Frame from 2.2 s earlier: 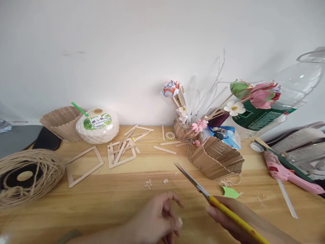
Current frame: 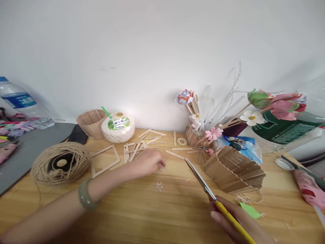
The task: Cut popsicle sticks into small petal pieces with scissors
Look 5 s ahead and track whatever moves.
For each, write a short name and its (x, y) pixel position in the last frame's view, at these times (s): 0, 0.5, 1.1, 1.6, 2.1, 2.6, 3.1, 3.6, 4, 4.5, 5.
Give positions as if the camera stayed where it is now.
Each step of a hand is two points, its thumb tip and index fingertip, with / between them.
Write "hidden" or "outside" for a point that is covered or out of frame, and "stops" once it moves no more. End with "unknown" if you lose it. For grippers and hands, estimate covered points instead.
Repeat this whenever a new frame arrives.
scissors with yellow and red handles: (212, 195) (203, 188) (196, 169) (191, 168) (190, 177) (188, 177) (187, 175) (187, 175) (187, 176) (188, 176) (190, 176)
wooden popsicle stick: hidden hidden (169, 150) (170, 156) (175, 165) (177, 167) (178, 170) (177, 169) (176, 169) (176, 169) (172, 168)
small wooden petal piece: (171, 181) (157, 169) (157, 169) (157, 169) hidden hidden hidden hidden hidden hidden hidden
left hand: (160, 163)/(165, 168) (159, 168)/(159, 173) (170, 150)/(166, 150) (178, 151)/(172, 150) (183, 158)/(174, 157) (182, 159)/(172, 159) (183, 161)/(174, 161) (183, 160)/(173, 160) (185, 160)/(173, 160) (183, 161)/(173, 160) (181, 160)/(174, 159)
right hand: (205, 207)/(215, 219) (196, 200)/(205, 210) (189, 176)/(193, 186) (188, 178)/(182, 180) (189, 190)/(181, 189) (186, 190)/(180, 188) (188, 186)/(168, 173) (189, 187)/(169, 175) (187, 189)/(174, 182) (192, 186)/(183, 191) (191, 186)/(190, 194)

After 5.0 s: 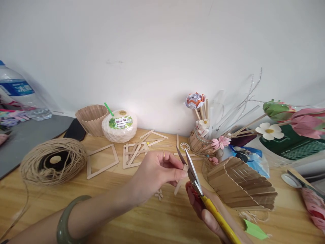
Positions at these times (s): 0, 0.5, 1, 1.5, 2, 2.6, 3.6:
scissors with yellow and red handles: (201, 192) (201, 192) (202, 193) (221, 188) (220, 184) (201, 193) (199, 192)
wooden popsicle stick: (180, 181) (179, 179) (178, 178) (180, 182) (181, 171) (177, 162) (176, 163)
left hand: (192, 174)/(183, 171) (192, 174)/(183, 171) (191, 173)/(182, 170) (192, 191)/(187, 185) (194, 177)/(189, 182) (191, 165)/(188, 168) (190, 167)/(187, 169)
right hand: (205, 209)/(198, 213) (199, 211)/(197, 210) (203, 216)/(204, 217) (191, 195)/(197, 197) (197, 186)/(201, 196) (205, 212)/(180, 198) (198, 208)/(186, 200)

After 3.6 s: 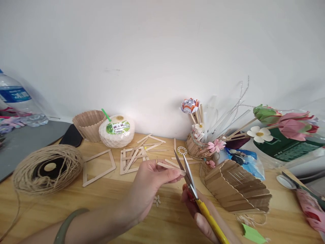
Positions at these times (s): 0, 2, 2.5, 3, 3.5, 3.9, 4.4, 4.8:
scissors with yellow and red handles: (196, 197) hidden hidden (195, 198) (195, 197) (201, 189) (196, 194) (197, 192)
wooden popsicle stick: (171, 167) (168, 155) (168, 155) (167, 155) (167, 155) (168, 154) (173, 165) (179, 174)
left hand: (185, 171)/(182, 173) (173, 152)/(168, 155) (172, 153)/(166, 157) (171, 153)/(165, 157) (171, 153)/(165, 157) (171, 151)/(165, 149) (178, 166)/(172, 165) (182, 176)/(184, 177)

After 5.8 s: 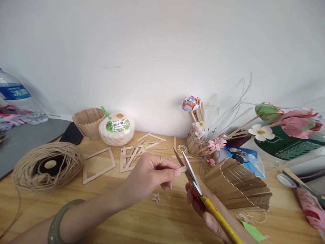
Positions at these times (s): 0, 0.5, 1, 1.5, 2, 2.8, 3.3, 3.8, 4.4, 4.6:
wooden popsicle stick: (179, 171) (179, 171) (180, 174) (180, 173) (179, 173) (177, 173) (177, 171) (177, 163) (179, 175) (181, 173)
left hand: (180, 174)/(184, 176) (180, 174)/(185, 177) (180, 175)/(185, 179) (182, 175)/(184, 179) (180, 175)/(184, 176) (179, 172)/(184, 175) (181, 171)/(181, 174) (179, 165)/(179, 163) (183, 170)/(181, 165) (182, 170)/(181, 165)
right hand: (204, 216)/(194, 208) (203, 220)/(199, 214) (194, 217)/(185, 204) (197, 218)/(187, 208) (205, 224)/(195, 214) (207, 227)/(195, 213) (203, 220)/(195, 215) (207, 210)/(190, 206) (191, 194)/(207, 202) (194, 193)/(206, 198)

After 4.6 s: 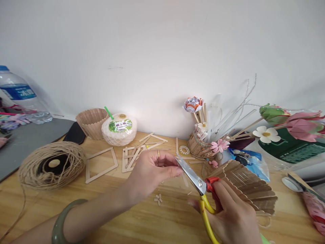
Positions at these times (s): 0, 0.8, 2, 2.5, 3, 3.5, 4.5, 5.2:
scissors with yellow and red handles: (203, 190) (205, 190) (209, 188) (207, 187) (205, 186) (204, 186) (228, 193) (216, 206)
wooden popsicle stick: (184, 175) (183, 175) (170, 157) (167, 156) (162, 147) (165, 149) (178, 171) (186, 196)
left hand: (185, 171)/(184, 166) (185, 172)/(178, 168) (178, 161)/(181, 156) (179, 158)/(174, 160) (173, 151)/(168, 150) (174, 148)/(171, 153) (184, 164)/(177, 171) (195, 188)/(185, 194)
right hand: (197, 195)/(209, 200) (197, 194)/(211, 194) (193, 191)/(212, 198) (196, 191)/(214, 197) (197, 191)/(209, 189) (202, 189)/(212, 191) (197, 193)/(203, 192) (192, 209)/(197, 213)

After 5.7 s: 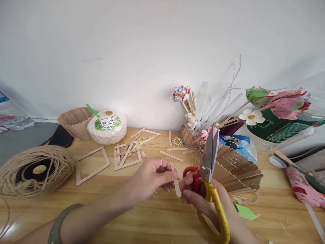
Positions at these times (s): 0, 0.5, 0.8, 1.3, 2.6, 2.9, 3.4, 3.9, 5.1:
scissors with yellow and red handles: (206, 180) (205, 186) (207, 176) (202, 173) (195, 181) (191, 181) (190, 182) (178, 187) hidden
wooden popsicle stick: (176, 180) (177, 184) (178, 186) (172, 158) (157, 146) (170, 160) (172, 163) (160, 170) (155, 192)
left hand: (185, 174)/(175, 182) (185, 177)/(176, 184) (185, 179)/(177, 185) (173, 159)/(166, 157) (162, 147)/(160, 151) (172, 160)/(169, 163) (174, 163)/(173, 165) (163, 171)/(159, 175) (156, 187)/(153, 197)
right hand: (181, 190)/(187, 192) (181, 195)/(187, 197) (184, 182)/(190, 185) (190, 183)/(186, 176) (188, 191)/(179, 183) (178, 189)/(187, 187) (178, 190)/(189, 187) (170, 201)/(179, 203) unknown

